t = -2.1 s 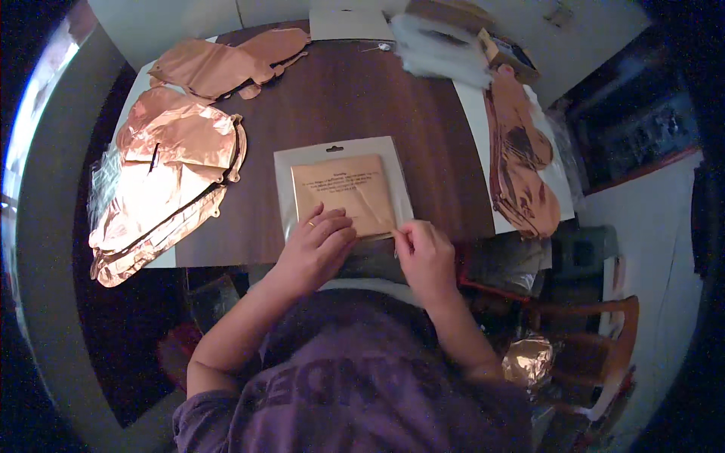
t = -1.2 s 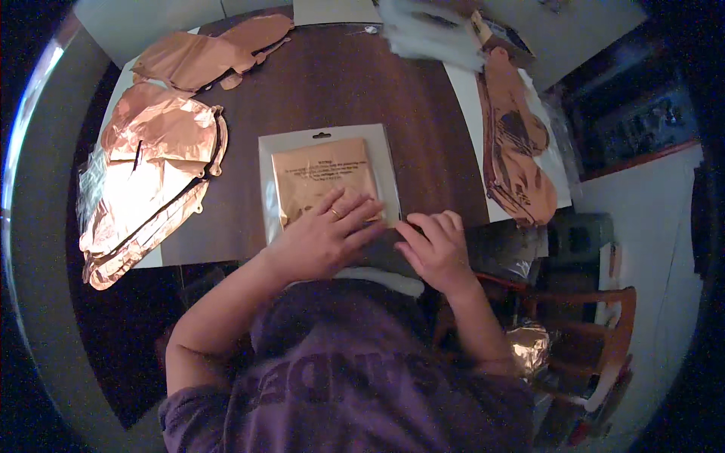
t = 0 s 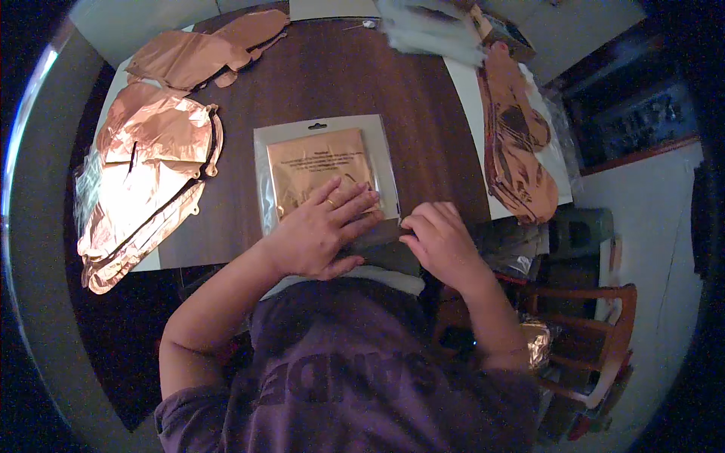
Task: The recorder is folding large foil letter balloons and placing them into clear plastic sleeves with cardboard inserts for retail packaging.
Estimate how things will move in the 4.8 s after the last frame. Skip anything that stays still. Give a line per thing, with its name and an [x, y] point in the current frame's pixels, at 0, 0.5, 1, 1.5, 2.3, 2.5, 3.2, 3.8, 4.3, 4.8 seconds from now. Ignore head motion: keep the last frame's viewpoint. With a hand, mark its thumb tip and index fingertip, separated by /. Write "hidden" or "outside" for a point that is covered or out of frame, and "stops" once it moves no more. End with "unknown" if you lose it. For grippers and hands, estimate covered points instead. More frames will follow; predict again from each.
packaged foil balloon in clear sleeve: [324, 173] [328, 177] [326, 185] [326, 185] [326, 185] [326, 185] [330, 200] [411, 273] [576, 281] hidden
left hand: [357, 260]/[379, 211] [356, 265]/[381, 216] [301, 273]/[302, 257] [209, 293]/[205, 294] [230, 296]/[228, 294] [274, 294]/[263, 266] [277, 254]/[272, 242] [359, 313]/[391, 292] [286, 302]/[302, 290] [228, 288]/[225, 272]
right hand: [406, 237]/[412, 229] [403, 282]/[400, 273] [392, 256]/[397, 250] [393, 255]/[400, 249] [391, 267]/[387, 228] [386, 256]/[375, 222] [389, 229]/[408, 205] [477, 245]/[462, 226] [585, 315]/[583, 311] [581, 261]/[583, 257]

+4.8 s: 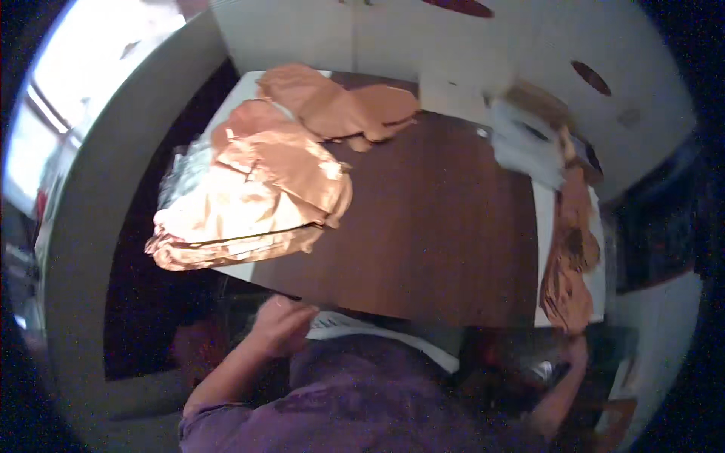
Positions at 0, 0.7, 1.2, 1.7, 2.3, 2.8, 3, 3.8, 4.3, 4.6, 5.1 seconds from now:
copper foil letter A balloon: [258, 185] [279, 164] [278, 118] [424, 269] [465, 245] [474, 250] [471, 243] [473, 255] [410, 251] stops
copper foil letter B balloon: [572, 249] [572, 249] [572, 249] [572, 249] [572, 249] [572, 249] [572, 249] [572, 249] [578, 267] [575, 259] [583, 260]
left hand: [313, 317]/[325, 304] [270, 174]/[262, 177] [306, 175]/[297, 141] [290, 172]/[277, 136] [267, 102]/[239, 78] [451, 243]/[457, 213] [430, 214]/[405, 206] [447, 209]/[431, 194] [415, 255]/[437, 209] [423, 254]/[441, 209] [530, 244]/[542, 230]
right hand: [580, 385]/[583, 382] [352, 212]/[354, 190] [328, 87]/[330, 91] [490, 256]/[482, 253] [484, 258]/[496, 226] [487, 258]/[489, 220] [494, 254]/[499, 219] [494, 257]/[508, 226] [565, 224]/[566, 224] [567, 230]/[569, 235] [586, 239]/[586, 240]

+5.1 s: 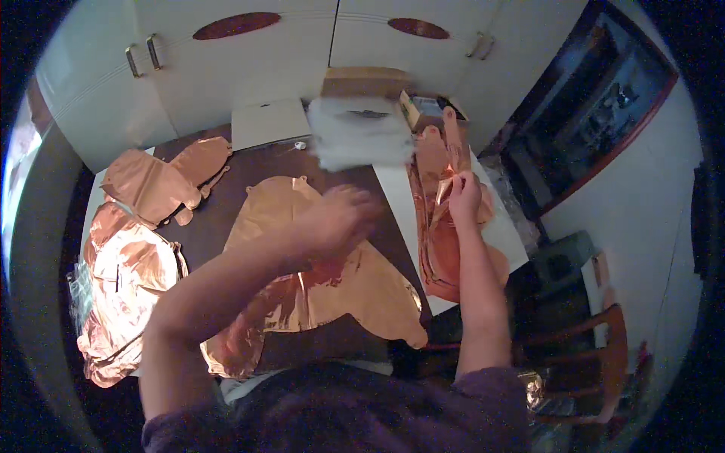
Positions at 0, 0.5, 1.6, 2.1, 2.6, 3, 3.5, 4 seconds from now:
copper foil letter B balloon: [467, 198] [591, 285] [284, 270] [284, 269] [282, 278] stops
left hand: [364, 233]/[374, 209] [430, 245]/[427, 202] [247, 322]/[238, 285] [237, 315]/[229, 280] [183, 215]/[181, 203] [196, 193]/[196, 192] [182, 182]/[185, 176] [190, 188]/[187, 188]
right hand: [457, 176]/[459, 176] [599, 248]/[624, 258] [273, 201]/[280, 197] [291, 221]/[287, 203] [216, 201]/[212, 196] [200, 186]/[200, 180] [208, 197]/[205, 194] [181, 175]/[182, 167]

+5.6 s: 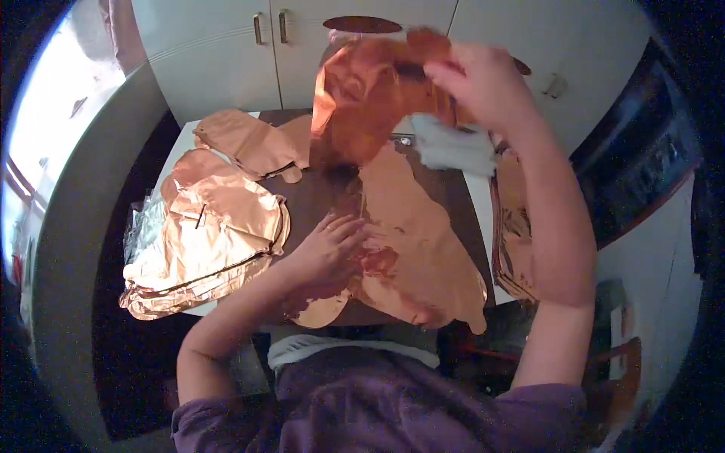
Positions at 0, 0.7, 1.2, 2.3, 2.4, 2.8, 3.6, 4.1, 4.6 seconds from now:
copper foil V-shaped letter balloon: [379, 91] [407, 251] [394, 254] [400, 268] [400, 268] [403, 265] [408, 265] [400, 267] [398, 273]
left hand: [357, 264]/[367, 234] [356, 290]/[358, 264] [336, 269]/[342, 254] [347, 281]/[354, 253] [351, 280]/[358, 252] [368, 280]/[375, 254] [391, 285]/[402, 269] [389, 290]/[408, 254] [387, 288]/[409, 256]
right hand: [429, 71]/[441, 74] [432, 309]/[431, 295] [425, 312]/[422, 296] [431, 318]/[426, 318] [433, 318]/[428, 319] [436, 315]/[428, 318] [441, 312]/[435, 314] [405, 327]/[412, 313] [419, 297]/[420, 274]

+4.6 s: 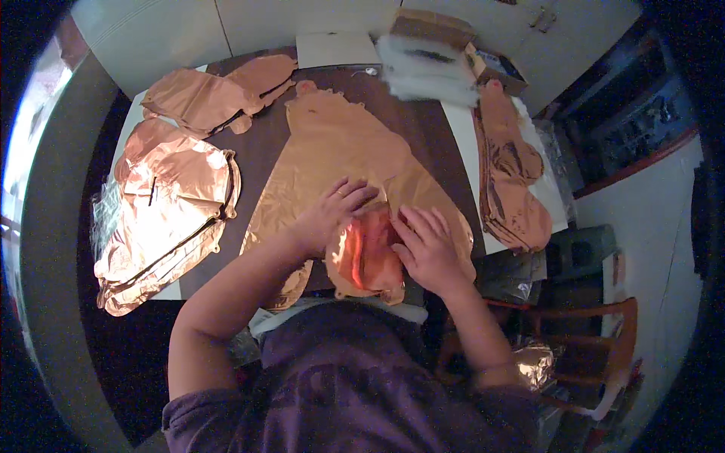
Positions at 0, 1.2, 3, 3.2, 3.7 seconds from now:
copper foil V-shaped letter balloon: [368, 221] [370, 216] [365, 200] [364, 199] [360, 196]
left hand: [361, 238]/[381, 199] [374, 239]/[388, 209] [355, 232]/[348, 194] stops
right hand: [398, 246]/[396, 219] [390, 255]/[392, 214] [396, 149]/[408, 145] [393, 145]/[407, 142] [379, 146]/[373, 133]

